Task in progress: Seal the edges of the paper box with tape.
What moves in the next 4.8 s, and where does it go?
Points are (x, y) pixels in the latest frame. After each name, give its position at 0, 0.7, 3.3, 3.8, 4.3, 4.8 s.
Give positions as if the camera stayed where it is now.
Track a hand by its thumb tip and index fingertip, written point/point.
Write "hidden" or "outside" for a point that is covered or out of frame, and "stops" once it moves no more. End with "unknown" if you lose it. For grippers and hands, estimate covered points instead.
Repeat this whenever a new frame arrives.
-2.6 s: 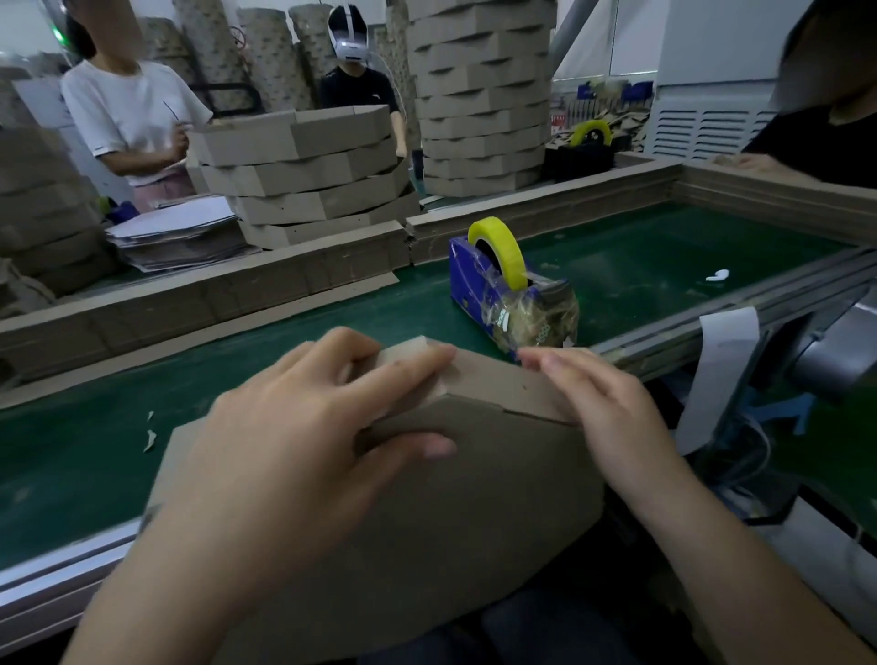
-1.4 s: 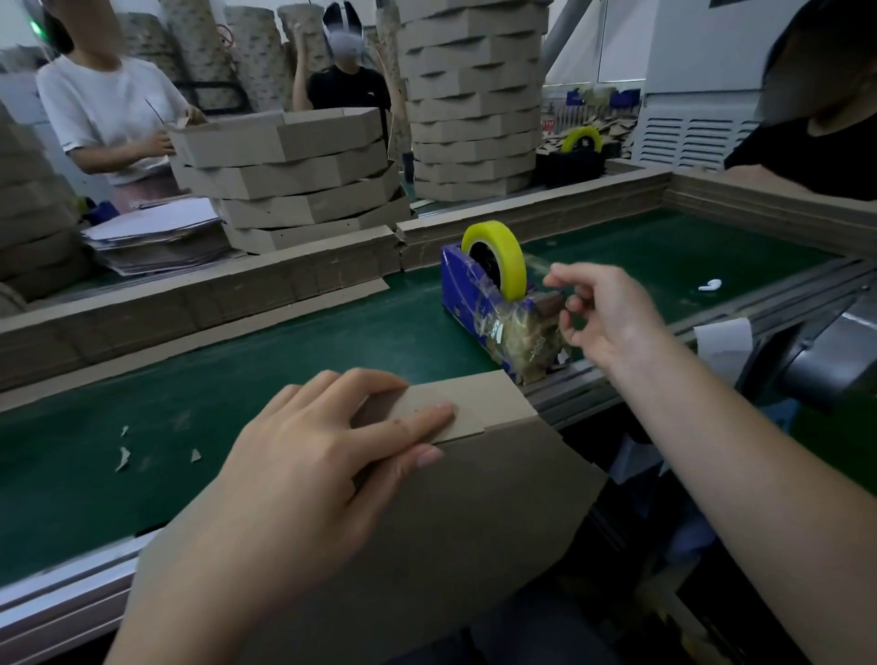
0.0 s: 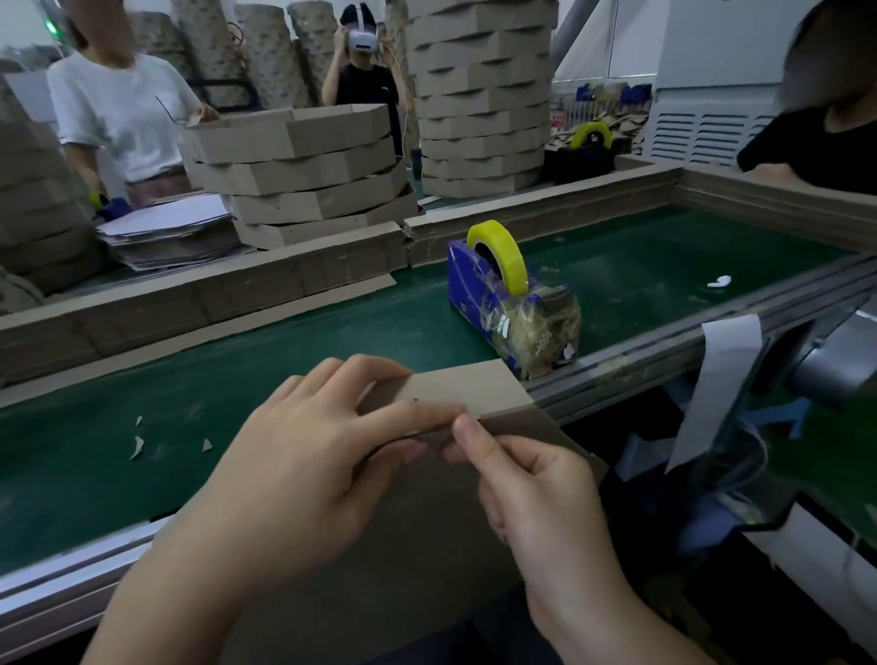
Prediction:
octagonal cardboard box: (397, 528) (367, 489) hidden (409, 624) (412, 573) (428, 539)
cardboard side strip: hidden hidden hidden (448, 429) (462, 428) (469, 393)
left hand: (418, 441)/(456, 410) (417, 398)/(389, 395) unknown
right hand: (464, 425)/(438, 456) (481, 311)/(463, 342) unknown

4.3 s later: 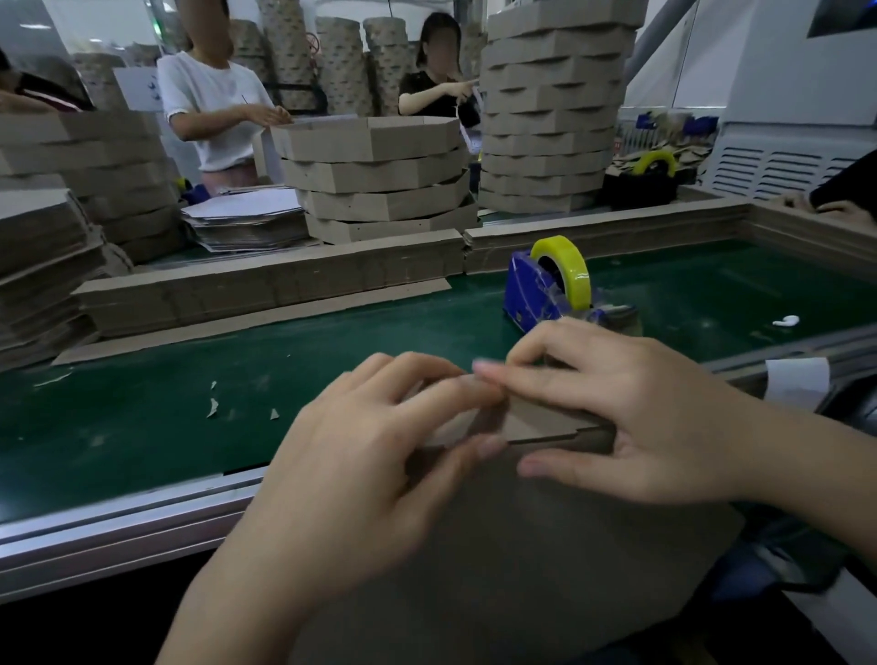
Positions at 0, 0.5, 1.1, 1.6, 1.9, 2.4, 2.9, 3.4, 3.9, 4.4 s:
octagonal cardboard box: (493, 542) (504, 516) (520, 504) (508, 506) (504, 500) (497, 495) (495, 505) (490, 514) (477, 517) (483, 506)
cardboard side strip: (548, 418) (551, 389) (573, 390) (573, 384) (565, 378) (562, 376) (564, 378) (575, 385) (578, 385) (584, 383)
left hand: (497, 431)/(503, 395) (471, 413)/(472, 408) (496, 424)/(518, 389) (503, 415)/(523, 383) (497, 406)/(515, 379) (493, 403)/(505, 383) (495, 409)/(499, 398) (500, 422)/(487, 411) (558, 400)/(521, 418) (564, 419)/(534, 416)
right hand: (519, 459)/(473, 352) (545, 372)/(524, 377) (563, 353)/(542, 365) (598, 285)/(600, 297) (633, 300)/(641, 310) (626, 321)/(642, 332) (645, 351)/(621, 359) (560, 413)/(525, 429) (545, 438)/(515, 462) (611, 399)/(594, 448)

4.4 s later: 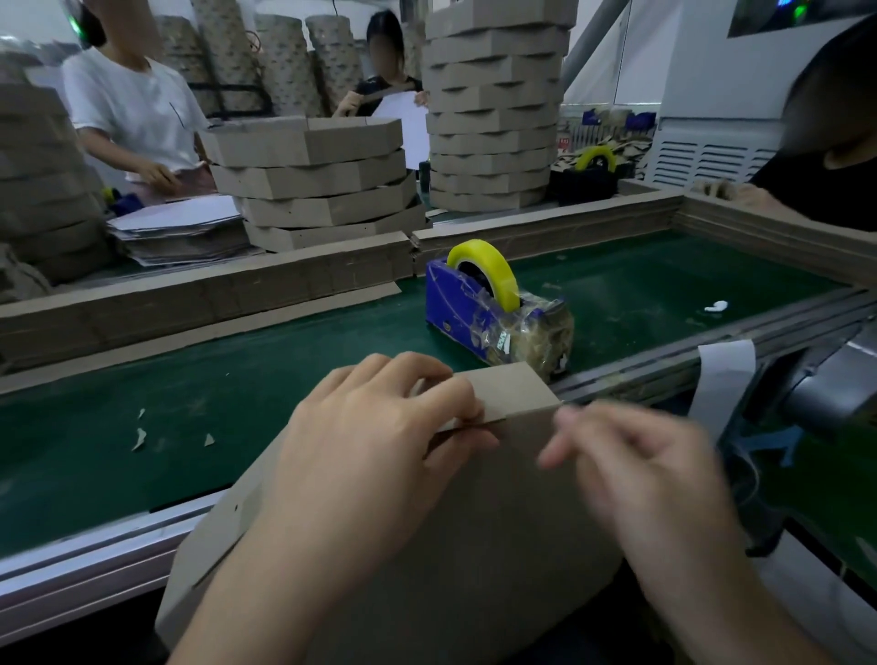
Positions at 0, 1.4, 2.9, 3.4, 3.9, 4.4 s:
octagonal cardboard box: (411, 528) (449, 488) (444, 504) (452, 498) (457, 491) (455, 483)
cardboard side strip: (510, 389) (546, 383) (549, 396) (550, 392) (549, 389) (545, 382)
piece of clear tape: hidden (559, 318) (445, 395) (447, 395) (453, 398) (455, 389)
left hand: (489, 429)/(464, 426) (432, 465)/(398, 385) (418, 451)/(417, 423) (419, 443)/(412, 423) (418, 442)/(416, 421) (422, 433)/(415, 411)
right hand: (537, 403)/(524, 454) (581, 316)/(605, 328) (424, 384)/(487, 412) (542, 281)/(546, 300) (535, 280)/(536, 288) (575, 329)/(595, 341)

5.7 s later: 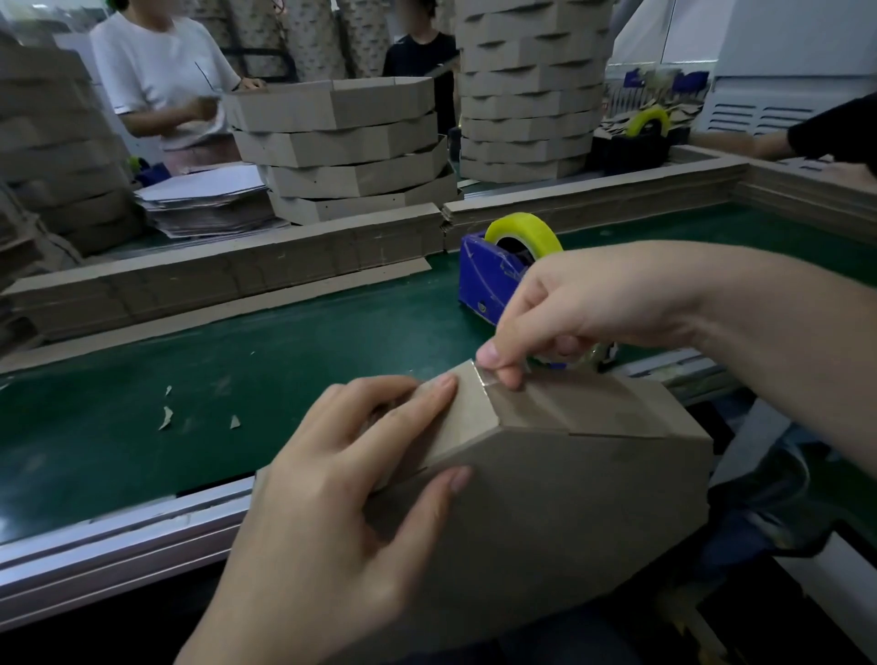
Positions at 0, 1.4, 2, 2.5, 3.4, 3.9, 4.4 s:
octagonal cardboard box: (493, 521) (496, 545) (454, 530) (449, 522) (443, 515) (452, 516) (449, 524)
cardboard side strip: (610, 406) (530, 384) (524, 395) (540, 389) (541, 380) (547, 375) (550, 381)
left hand: (463, 464)/(452, 375) (367, 535)/(368, 448) (474, 431)/(492, 396) (459, 428)/(481, 394) (467, 414)/(476, 399) (482, 427)/(472, 406) (471, 440)/(513, 402)
right hand: (469, 369)/(514, 396) (577, 353)/(562, 353) (529, 362)/(523, 390) (576, 264)/(578, 298) (652, 334)/(670, 354) (532, 415)/(512, 446) (530, 446)/(498, 461)

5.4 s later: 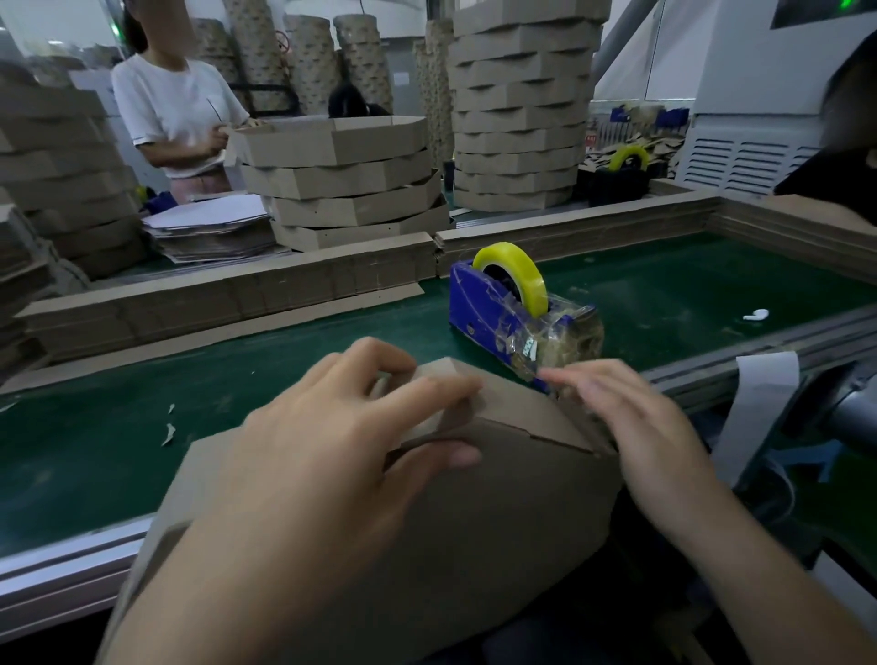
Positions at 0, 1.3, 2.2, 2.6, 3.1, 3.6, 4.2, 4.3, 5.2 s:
octagonal cardboard box: (391, 528) (429, 517) (425, 515) (436, 522) (431, 524) (425, 527) (429, 534) (429, 535) (388, 541)
cardboard side strip: (486, 394) (511, 401) (510, 399) (515, 404) (506, 405) (496, 402) (515, 409) (515, 410) (445, 392)
piece of clear tape: hidden hidden (643, 361) (539, 346) (528, 358) (532, 398) (496, 431) (490, 439) hidden
left hand: (475, 443)/(482, 384) (472, 429)/(490, 408) (460, 428)/(482, 403) (472, 433)/(495, 403) (466, 428)/(495, 399) (450, 434)/(465, 414) (462, 455)/(470, 416) (456, 458)/(487, 427) (432, 473)/(401, 397)
right hand: (564, 375)/(528, 375) (567, 291)/(565, 299) (647, 358)/(638, 369) (547, 395)/(533, 354) (533, 396)/(522, 367) (564, 416)/(527, 409) (497, 451)/(467, 474) (493, 460)/(462, 486) (552, 440)/(541, 385)

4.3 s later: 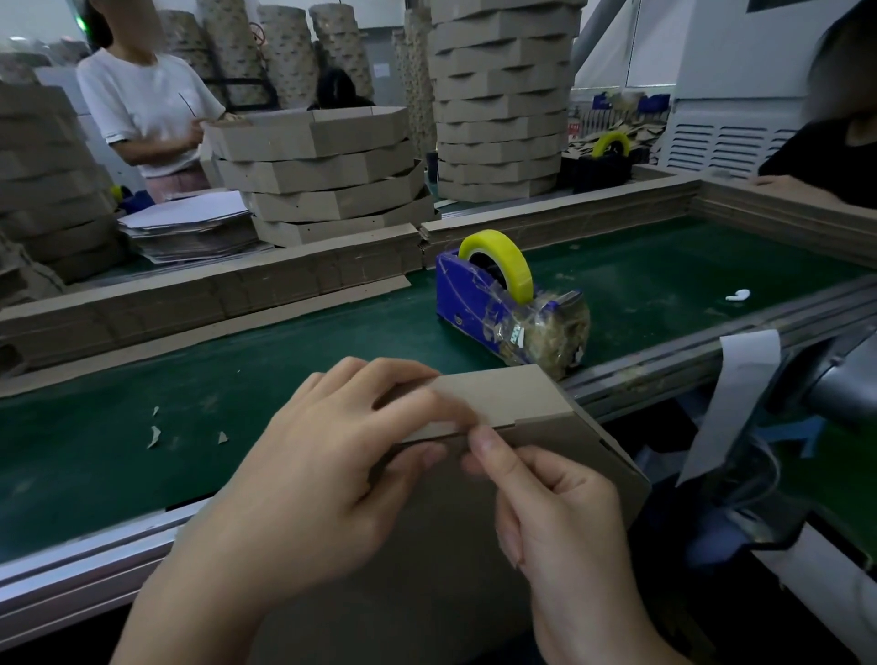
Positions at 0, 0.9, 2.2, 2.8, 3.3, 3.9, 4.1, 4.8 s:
octagonal cardboard box: (418, 524) (378, 532) (407, 518) (411, 507) stops
cardboard side strip: (500, 395) (431, 381) (477, 402) (485, 397) (484, 397) (489, 396) (489, 392) (495, 392)
piece of clear tape: hidden hidden hidden hidden (557, 277) (605, 341) (574, 292) (462, 421)
left hand: (443, 445)/(474, 413) (420, 462)/(387, 388) (428, 436)/(454, 399) (437, 435)/(461, 399) (440, 432)/(458, 399) (449, 431)/(462, 405) (453, 433)/(451, 416) (444, 455)/(463, 411)
right hand: (480, 446)/(451, 473) (539, 424)/(527, 371) (511, 362)/(510, 398) (535, 282)/(543, 306) (570, 280)/(573, 282) (612, 343)/(620, 359) (586, 315)/(586, 334) (455, 443)/(456, 478)

